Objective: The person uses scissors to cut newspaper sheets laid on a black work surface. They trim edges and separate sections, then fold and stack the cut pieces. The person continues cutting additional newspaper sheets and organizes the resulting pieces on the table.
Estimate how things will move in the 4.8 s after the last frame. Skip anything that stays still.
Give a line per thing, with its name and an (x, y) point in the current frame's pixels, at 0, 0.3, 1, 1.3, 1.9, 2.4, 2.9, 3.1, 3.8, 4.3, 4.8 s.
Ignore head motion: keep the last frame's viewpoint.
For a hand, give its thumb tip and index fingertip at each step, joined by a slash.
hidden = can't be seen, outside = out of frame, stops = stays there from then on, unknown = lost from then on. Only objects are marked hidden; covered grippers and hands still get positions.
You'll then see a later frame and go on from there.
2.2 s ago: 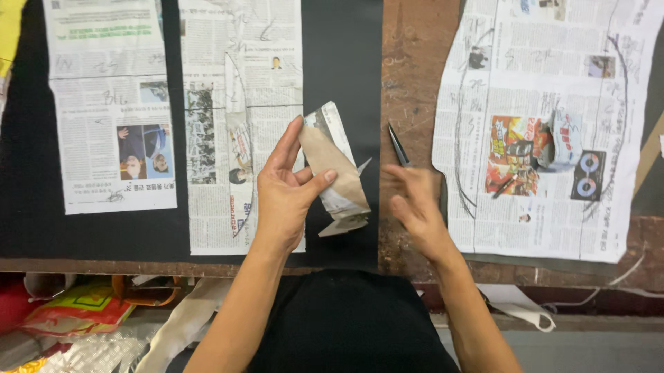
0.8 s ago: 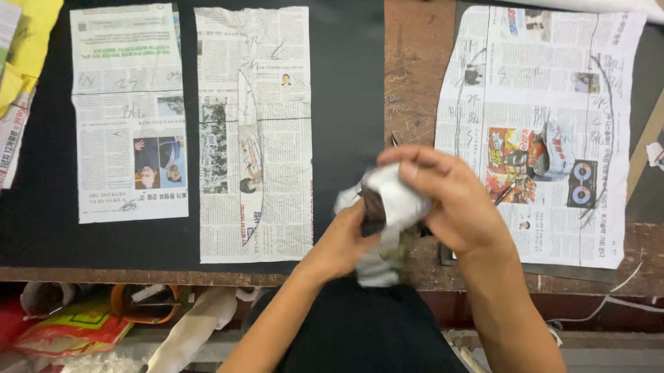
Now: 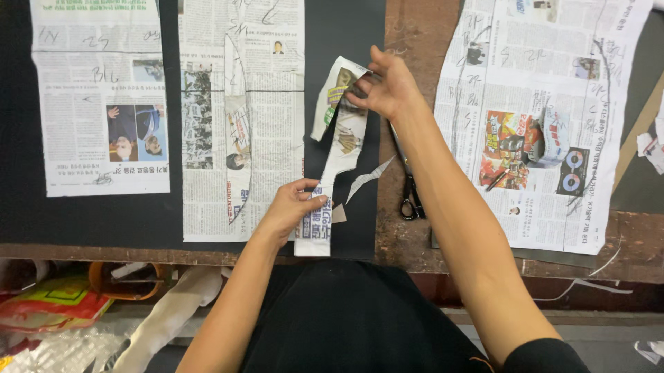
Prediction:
long curved newspaper strip: (348, 135) (355, 131) (359, 128) (358, 99) (361, 103) (358, 89) (358, 87) (361, 87) (343, 79) (330, 90) (313, 134)
narrow pointed newspaper piece: (237, 135) (237, 135) (237, 135) (237, 135) (237, 135) (237, 135) (237, 135) (237, 135) (237, 135) (220, 115) (241, 146)
left hand: (326, 201)/(327, 189) (324, 210)/(322, 198) (325, 201)/(323, 193) (324, 198)/(323, 191) (311, 173)/(312, 162) (348, 118)/(345, 90) (358, 9)/outside outside (339, 86)/(335, 54) (230, 133)/(190, 107) (251, 149)/(236, 117)
right hand: (376, 48)/(365, 61) (392, 28)/(392, 34) (380, 32)/(387, 25) (390, 5)/outside (353, 50)/(361, 16) (361, 140)/(370, 111) (355, 145)/(367, 113) (357, 149)/(370, 119) (353, 114)/(369, 90) (327, 108)/(347, 82) (316, 141)/(310, 132)

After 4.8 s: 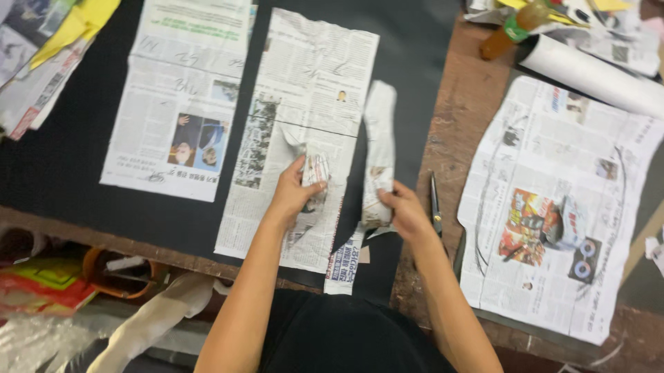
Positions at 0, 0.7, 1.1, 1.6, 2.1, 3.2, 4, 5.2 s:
long curved newspaper strip: (378, 184) (377, 193) (398, 183) (251, 150) (133, 110) (114, 103) (200, 161) (237, 187)
narrow pointed newspaper piece: (311, 181) (366, 175) (390, 170) (266, 132) (161, 104) (31, 37) stops
left hand: (327, 186)/(317, 156) (383, 228)/(371, 195) (386, 215)/(367, 158) (235, 150)/(213, 111) (106, 106)/(104, 75) (119, 148)/(139, 136) (107, 191)/(129, 185) (214, 185)/(236, 144)
right hand: (380, 191)/(374, 181) (391, 188)/(385, 177) (419, 143)/(410, 138) (266, 121)/(266, 120) (159, 79)/(163, 78) (97, 67)/(115, 51) (295, 110)/(299, 104) (295, 153)/(326, 140)

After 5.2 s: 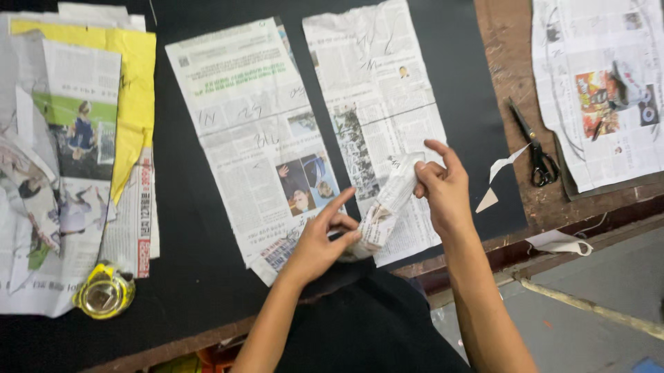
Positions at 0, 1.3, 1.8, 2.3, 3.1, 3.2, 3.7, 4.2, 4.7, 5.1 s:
long curved newspaper strip: (373, 223) (246, 199) (230, 185) (161, 190) (25, 177) (21, 162) outside outside (356, 226) (593, 277)
newspaper sheet with green headline: (257, 145) (257, 145) (276, 152) (206, 155) (81, 120) (87, 122) (91, 145) (96, 183) stops
long wrinkled newspaper sheet with black line: (380, 130) (380, 130) (386, 137) (392, 137) (87, 75) outside (80, 112) (17, 114) stops
left hand: (358, 232)/(351, 185) (246, 172)/(229, 162) (229, 150)/(185, 133) (156, 156)/(125, 137) outside outside unknown
right hand: (411, 165)/(422, 140) (338, 179)/(341, 156) (400, 125)/(433, 113) (417, 124)/(434, 115) (157, 10)/outside outside (155, 34)/(169, 42) (170, 137)/(180, 118) (372, 193)/(368, 184) (604, 234)/(602, 221)

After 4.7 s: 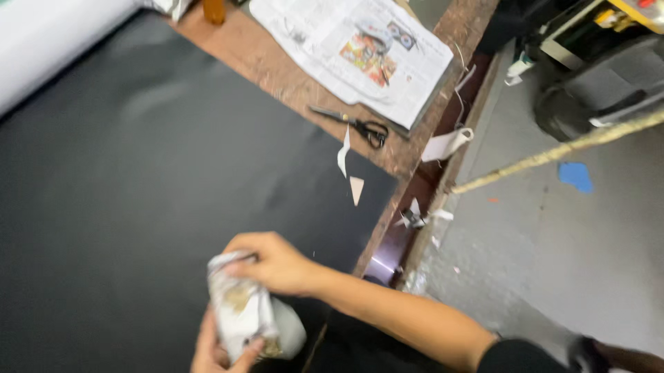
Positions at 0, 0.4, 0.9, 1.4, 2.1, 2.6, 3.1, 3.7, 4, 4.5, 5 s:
long curved newspaper strip: (244, 306) (434, 180) (469, 129) (488, 72) (392, 135) (437, 127) (562, 26) outside stops
narrow pointed newspaper piece: hidden hidden hidden (418, 105) outside hidden hidden hidden hidden hidden hidden
large newspaper sheet with colorful ad: (358, 47) (358, 47) (358, 47) (358, 47) (358, 47) (358, 47) (358, 47) (358, 47) (358, 47) (358, 47) (388, 83)
black scissors: (353, 123) (353, 123) (353, 123) (353, 123) (353, 123) (353, 123) (353, 123) (353, 123) (406, 112) outside outside
left hand: (256, 338)/(221, 300) (397, 275)/(371, 239) (497, 173)/(477, 156) (430, 100)/(394, 90) outside (421, 188)/(365, 171) (543, 96)/(513, 91) (466, 90)/(450, 80) (410, 124)/(401, 136) (481, 63)/(467, 70) (388, 118)/(376, 133)
right hand: (231, 271)/(226, 264) (435, 133)/(428, 125) (445, 103)/(445, 91) (467, 104)/(451, 96) (393, 125)/(378, 114) (447, 127)/(422, 109) (506, 30)/(501, 28) outside (461, 43)/(455, 27) (496, 46)/(474, 65) (498, 34)/(501, 29)

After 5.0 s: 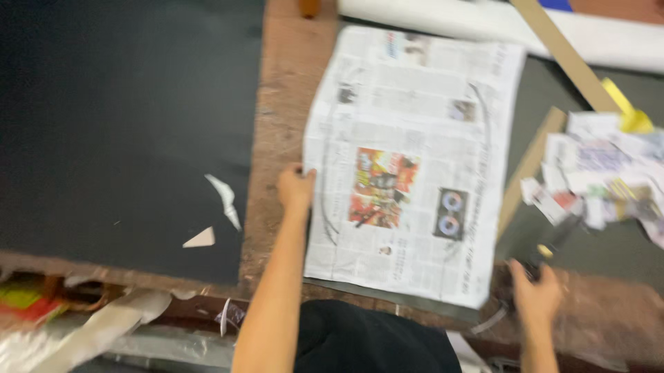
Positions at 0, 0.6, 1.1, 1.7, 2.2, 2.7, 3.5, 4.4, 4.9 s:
large newspaper sheet with colorful ad: (407, 166) (298, 137) (230, 112) (174, 94) (150, 81) (133, 80) (149, 88) (149, 88) (172, 84)
black scissors: (544, 254) (551, 256) (502, 278) stops
short black marking pencil: (364, 219) (364, 219) (364, 219) (364, 219) (364, 219) (364, 219) (224, 217) (342, 233) (397, 241)
small beige triangular paper scrap: (200, 238) (200, 238) (200, 238) (277, 246) (283, 215) (217, 162) (387, 213) (391, 201) (391, 201)
left hand: (316, 172)/(302, 167) (200, 144)/(192, 145) (132, 103)/(126, 104) (169, 152)/(157, 129) (205, 175)/(203, 165) (146, 158)/(154, 154) (178, 217)/(176, 196) (209, 195)/(212, 164) (218, 205)/(220, 195)
right hand: (512, 267)/(530, 270) (539, 256)/(567, 257) (274, 219)/(294, 197) (276, 241)/(283, 218) (286, 219)/(288, 213) (210, 171)/(210, 169) (348, 223)/(372, 213) (334, 206)/(341, 202) (252, 189)/(272, 180)

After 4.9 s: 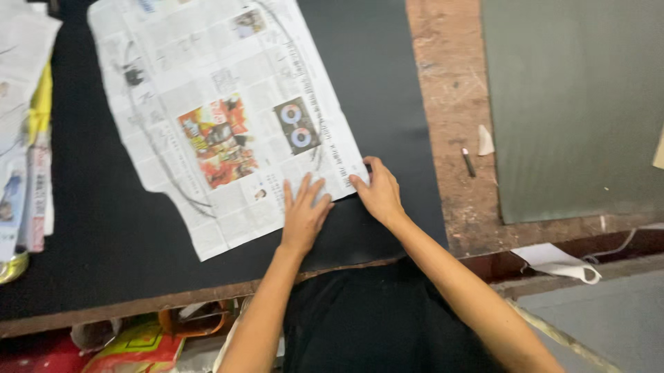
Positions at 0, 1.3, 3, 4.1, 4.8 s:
large newspaper sheet with colorful ad: (228, 114) (235, 90) stops
black scissors: outside outside outside hidden (386, 215)
left hand: (326, 207)/(324, 197) outside (269, 159)/(256, 137) (217, 181)/(207, 161) (326, 184)/(324, 158)
right hand: (354, 177)/(365, 160) outside (509, 81)/(511, 82) unknown

